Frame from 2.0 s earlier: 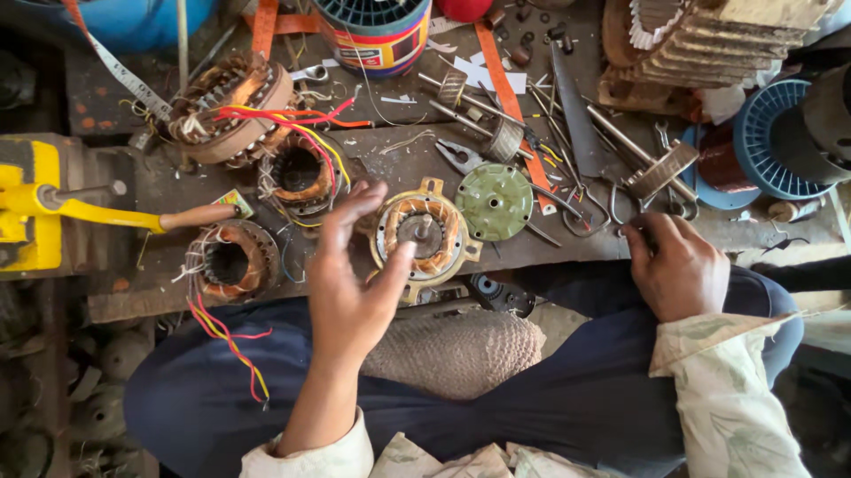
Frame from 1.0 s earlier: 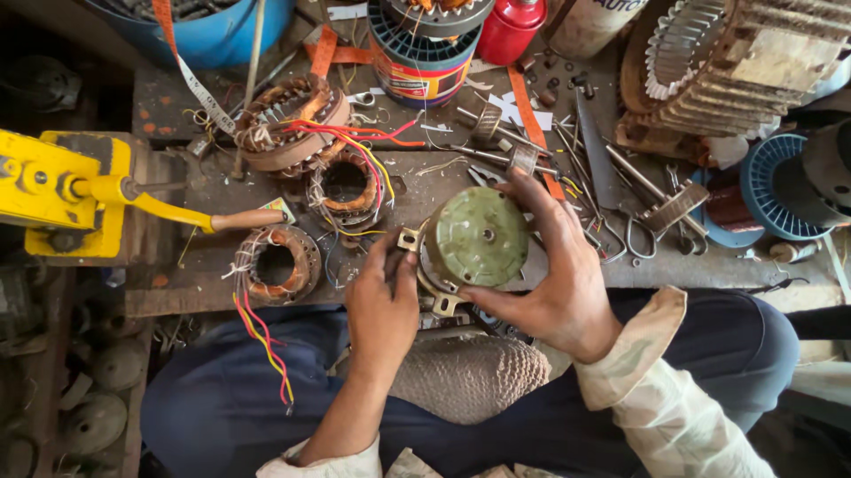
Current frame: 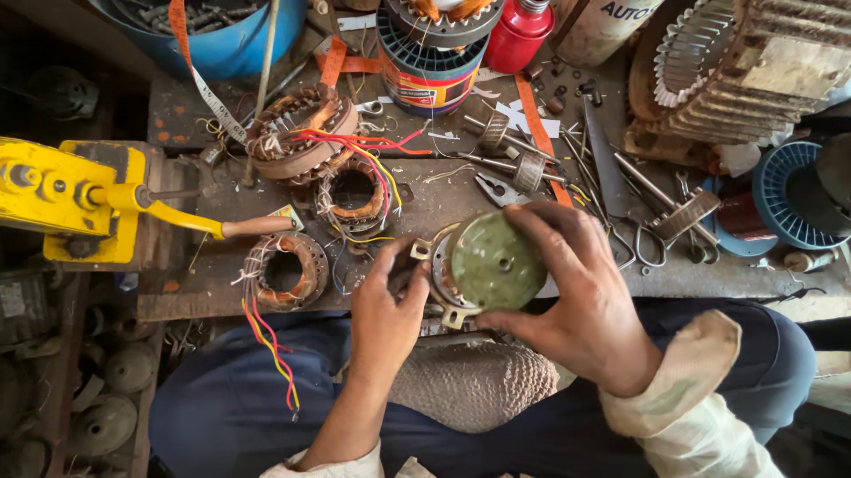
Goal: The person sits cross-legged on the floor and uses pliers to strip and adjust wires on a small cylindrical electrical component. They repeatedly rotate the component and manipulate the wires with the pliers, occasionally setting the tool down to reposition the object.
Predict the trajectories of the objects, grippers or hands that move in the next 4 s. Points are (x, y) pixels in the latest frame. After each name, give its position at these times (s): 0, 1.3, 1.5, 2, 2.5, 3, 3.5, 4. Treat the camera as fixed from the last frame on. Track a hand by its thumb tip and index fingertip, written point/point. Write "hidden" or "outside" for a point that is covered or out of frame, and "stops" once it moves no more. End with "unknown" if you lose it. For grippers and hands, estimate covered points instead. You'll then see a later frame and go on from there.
small motor body with copper windings and wires: (445, 272) (482, 275) (502, 277) (538, 312) (510, 287) (469, 260) (488, 258) (484, 260)
round green motor end cover: (497, 262) (496, 323) (517, 326) (591, 314) (564, 313) (494, 308) (513, 305) (511, 303)
left hand: (425, 266)/(416, 239) (483, 366)/(436, 287) (489, 383)/(442, 251) (579, 383)/(500, 320) (526, 341)/(465, 253) (418, 288)/(446, 235) (441, 277)/(459, 235) (435, 278)/(445, 232)
right hand: (490, 323)/(515, 210) (531, 364)/(519, 241) (548, 366)/(528, 245) (571, 310)/(534, 240) (564, 339)/(561, 245) (455, 333)/(528, 274) (461, 321)/(547, 270) (466, 320)/(549, 265)

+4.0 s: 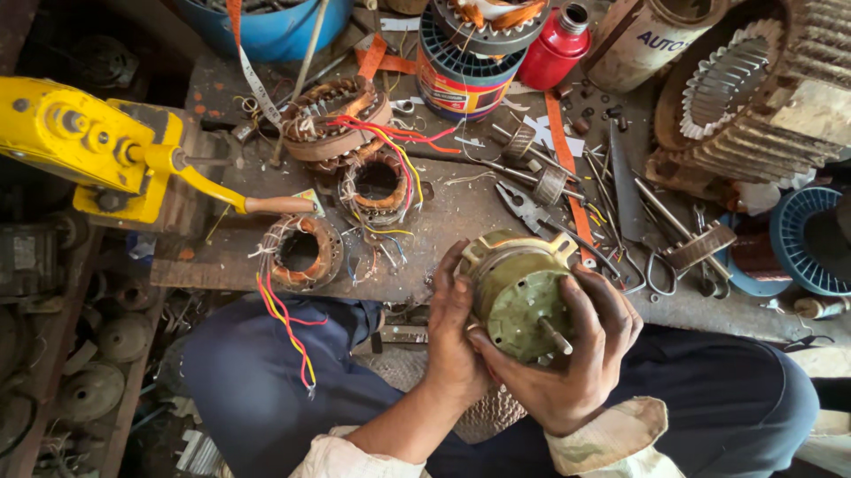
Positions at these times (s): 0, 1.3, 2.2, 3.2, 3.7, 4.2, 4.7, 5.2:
small motor body with copper windings and wires: (505, 270) (502, 274) (500, 271) (508, 275) (513, 271) (486, 272) (454, 251) (461, 252)
round green motor end cover: (529, 313) (528, 309) (514, 311) (520, 323) (523, 313) (486, 307) (478, 279) (485, 282)
left hand: (456, 281)/(468, 240) (451, 275)/(463, 240) (435, 280)/(469, 250) (452, 294)/(466, 246) (463, 285)/(484, 246) (496, 318)/(471, 256) (501, 285)/(421, 222) (486, 297)/(431, 220)
right hand: (481, 327)/(572, 279) (486, 337)/(561, 278) (565, 325)/(538, 263) (564, 338)/(544, 269) (562, 327)/(553, 267) (516, 332)/(523, 267) (498, 323)/(509, 299) (502, 320)/(506, 310)

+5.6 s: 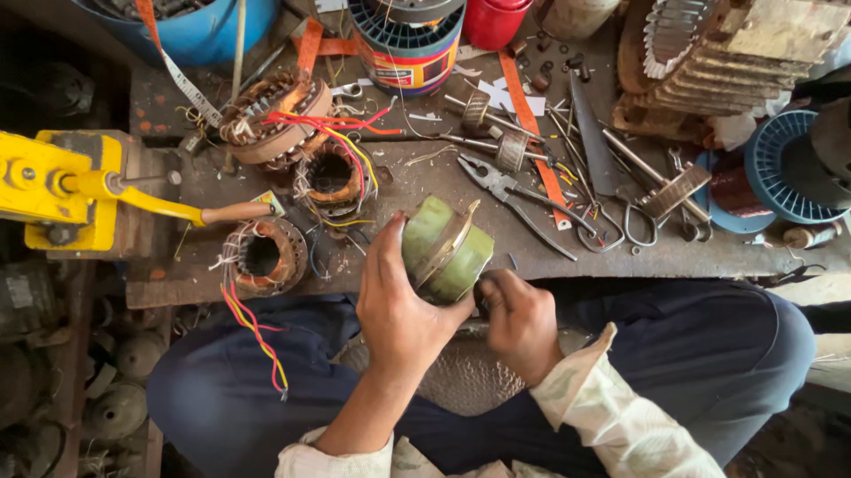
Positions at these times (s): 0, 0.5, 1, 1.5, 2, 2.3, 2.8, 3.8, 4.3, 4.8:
small motor body with copper windings and wires: (433, 238) (402, 235) (414, 230) (436, 208) (461, 224) (459, 240) (445, 228) (438, 228) (437, 226) (432, 223)
round green motor end cover: (460, 264) (442, 257) (375, 243) (423, 228) (489, 258) (486, 273) (472, 254) (465, 253) (465, 248) (460, 247)
metal pliers: (499, 183) (502, 187) (516, 207) (663, 329) (583, 326) (596, 293) (503, 217) (499, 199) stops
left hand: (466, 280)/(398, 215) (438, 276)/(382, 222) (352, 266)/(365, 235) (405, 239)/(397, 219) (498, 281)/(415, 200) (500, 294)/(422, 208) (483, 268)/(410, 202) (468, 270)/(402, 200) (470, 265)/(405, 201) (468, 263)/(400, 200)
right hand: (488, 281)/(485, 277) (528, 251)/(542, 211) (546, 258)/(559, 214) (512, 325)/(537, 287) (535, 309)/(564, 298) (557, 311)/(576, 292) (519, 254)/(534, 221) (507, 279)/(494, 303) (496, 283)/(505, 269) (527, 259)/(508, 290)

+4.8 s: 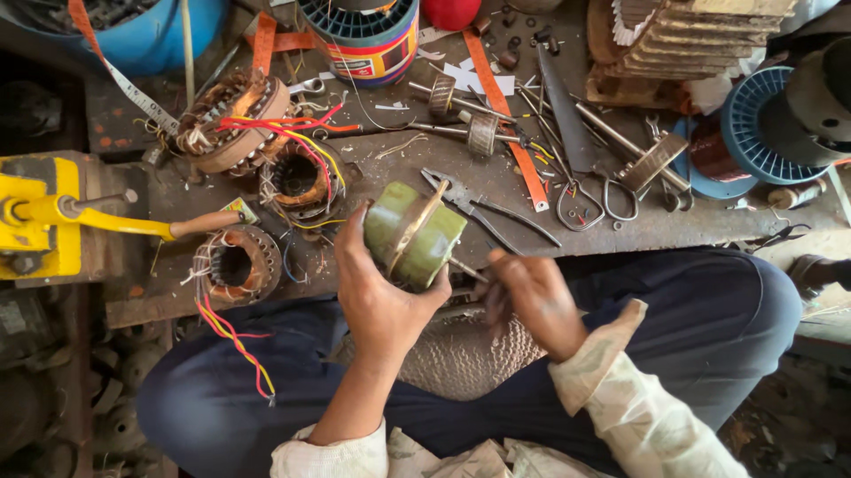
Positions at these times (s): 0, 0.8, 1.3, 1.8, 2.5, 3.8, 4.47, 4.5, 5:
small motor body with copper windings and wires: (399, 226) (390, 225) (389, 225) (390, 223) (405, 234) (448, 267) (448, 230) stops
round green motor end cover: (429, 247) (425, 242) (426, 241) (425, 238) (439, 252) (458, 229) (454, 187) stops
long thin metal bolt: hidden (506, 217) (473, 272) (469, 279) (475, 286) hidden hidden hidden hidden
left hand: (441, 262)/(361, 206) (442, 264)/(352, 204) (444, 261)/(354, 208) (443, 261)/(352, 211) (454, 272)/(369, 215) (490, 306)/(431, 287) (477, 247)/(404, 192) (476, 246)/(404, 191) (469, 251)/(417, 192)
right hand: (504, 251)/(489, 284) (554, 240)/(563, 226) (514, 292)/(515, 280) (511, 305)/(514, 297) (493, 305)/(501, 296) (501, 206)/(498, 220) (488, 160)/(476, 167) (489, 161)/(476, 167) (456, 147)/(462, 161)

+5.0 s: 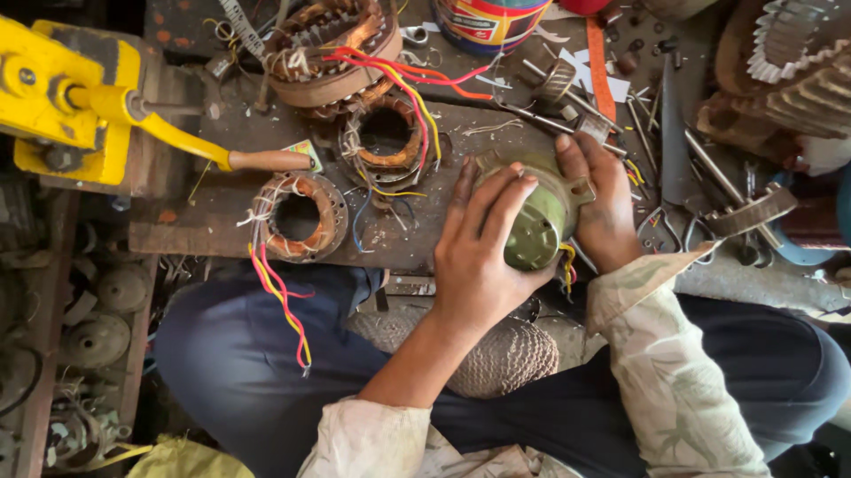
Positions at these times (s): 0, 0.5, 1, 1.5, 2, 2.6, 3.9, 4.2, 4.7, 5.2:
small motor body with copper windings and wires: (529, 226) (530, 223) (532, 218) (528, 214) (532, 215) (534, 218) (502, 251) (518, 245) (510, 194) (507, 200)
round green motor end cover: (548, 182) (552, 182) (551, 176) (550, 177) (555, 178) (559, 183) (513, 201) (515, 196) (530, 228) (525, 231)
left hand: (548, 257)/(528, 181) (552, 259)/(522, 174) (541, 265)/(554, 186) (542, 256)/(545, 177) (548, 258)/(556, 185) (539, 271)/(561, 194) (502, 314)/(481, 212) (506, 291)/(506, 152) (527, 252)/(514, 148) (538, 254)/(512, 153)
right hand: (562, 140)/(554, 157) (584, 164)/(566, 179) (558, 136)/(551, 158) (587, 169)/(577, 167) (591, 157)/(583, 196) (604, 179)/(593, 188) (484, 302)/(554, 168) (523, 293)/(552, 166) (655, 240)/(657, 229) (657, 243)/(666, 238)

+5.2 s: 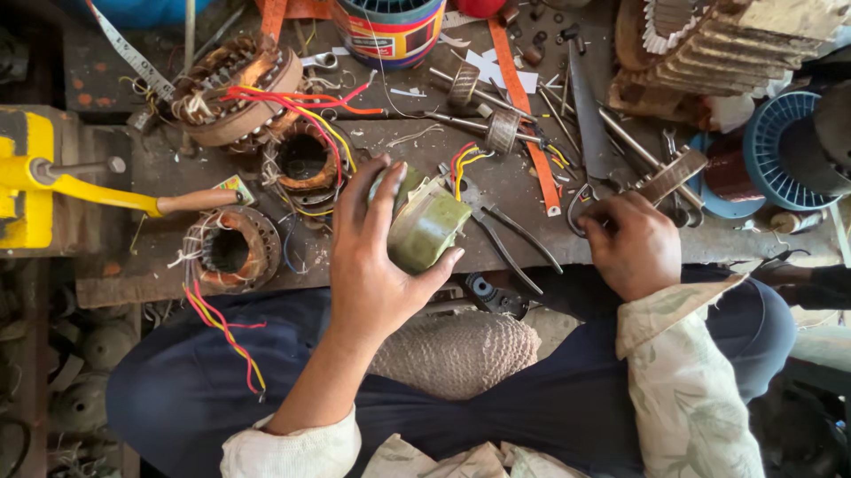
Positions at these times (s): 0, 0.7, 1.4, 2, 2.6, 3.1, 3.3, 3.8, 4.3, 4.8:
round green motor end cover: (432, 232) (435, 231) (438, 230) (445, 229) (450, 232) stops
left hand: (454, 252)/(400, 163) (457, 251)/(403, 164) (459, 251)/(406, 165) (459, 255)/(415, 163) (466, 253)/(417, 165) (465, 257)/(420, 165) (467, 253)/(421, 165) (465, 254)/(422, 168) (463, 256)/(418, 173) (464, 259)/(423, 175)
right hand: (584, 221)/(592, 214) (591, 207)/(603, 197) (596, 209)/(593, 196) (488, 242)/(495, 220) (488, 239)/(495, 224) (487, 239)/(495, 223) (492, 229)/(498, 232) (496, 230)/(498, 207) (488, 264)/(483, 244) (505, 240)/(506, 223)

